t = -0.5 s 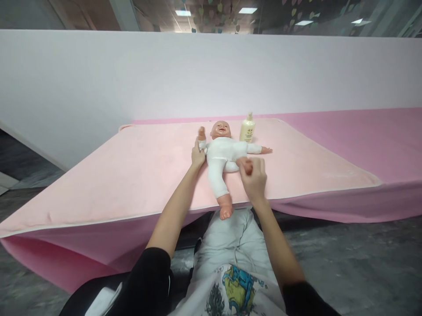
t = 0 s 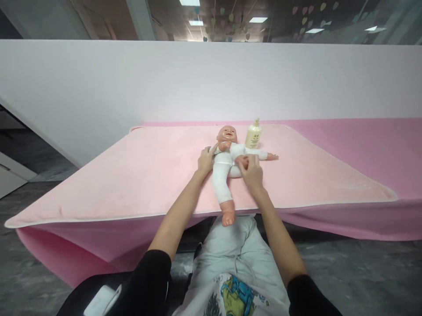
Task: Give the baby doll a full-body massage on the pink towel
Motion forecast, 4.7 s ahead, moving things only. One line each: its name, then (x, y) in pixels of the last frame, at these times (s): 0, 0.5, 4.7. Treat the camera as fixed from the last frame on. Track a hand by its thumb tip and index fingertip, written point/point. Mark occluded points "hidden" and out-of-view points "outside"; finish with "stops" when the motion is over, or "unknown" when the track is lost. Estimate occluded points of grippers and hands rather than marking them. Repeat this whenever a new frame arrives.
left hand: (214, 154)/(215, 143) (211, 152)/(206, 141) unknown
right hand: (242, 160)/(246, 159) (252, 177)/(257, 176) unknown

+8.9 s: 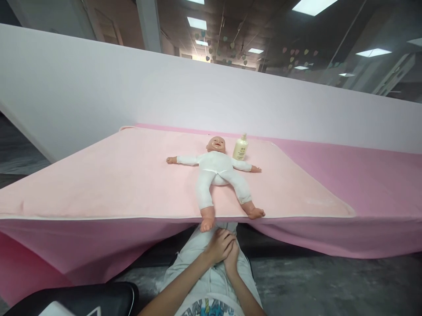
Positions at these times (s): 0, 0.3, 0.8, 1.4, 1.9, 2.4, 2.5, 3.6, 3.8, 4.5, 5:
left hand: (233, 242)/(237, 242) (231, 243)/(237, 241) (230, 242)/(234, 241) (230, 243)/(235, 242) (230, 243)/(235, 241) (230, 242)/(232, 243) (230, 241)/(231, 241) (229, 241)/(233, 240) stops

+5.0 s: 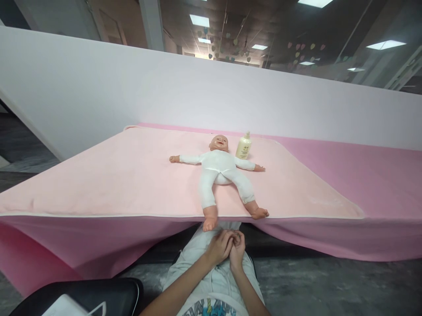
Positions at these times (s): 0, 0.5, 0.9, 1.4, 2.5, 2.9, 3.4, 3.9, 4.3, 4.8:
left hand: (230, 240)/(235, 237) (231, 240)/(236, 238) (231, 239)/(234, 240) (231, 240)/(234, 241) (229, 235)/(228, 239) (227, 232)/(226, 238) (233, 245)/(239, 241) (233, 243)/(237, 234) (231, 240)/(235, 234) (230, 237)/(230, 241)

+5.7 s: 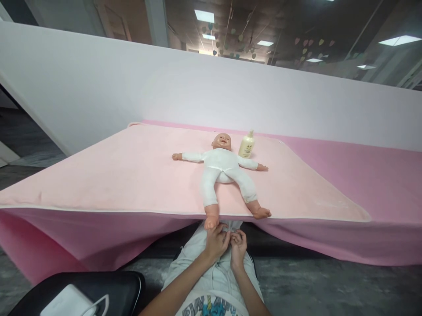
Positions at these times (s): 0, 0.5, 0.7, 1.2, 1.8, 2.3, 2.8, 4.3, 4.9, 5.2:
left hand: (228, 231)/(229, 237) (233, 240)/(238, 235) (233, 239)/(238, 233) (232, 239)/(235, 237) (234, 242)/(240, 239) (235, 243)/(240, 237) (233, 240)/(236, 240) (231, 236)/(230, 239) (229, 233)/(228, 236) (234, 241)/(237, 239)

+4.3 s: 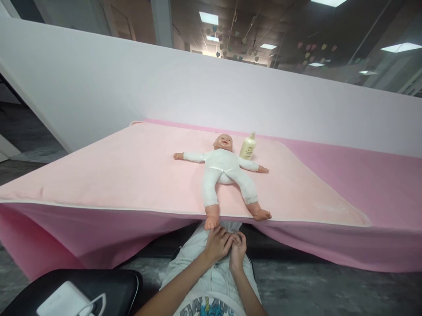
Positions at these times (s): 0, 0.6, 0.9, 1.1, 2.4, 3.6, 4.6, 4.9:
left hand: (231, 237)/(229, 240) (229, 234)/(228, 237) (233, 242)/(237, 241) (233, 241)/(235, 240) (232, 241)/(233, 239) (234, 243)/(236, 239) (234, 241)/(235, 232) (234, 240)/(234, 234)

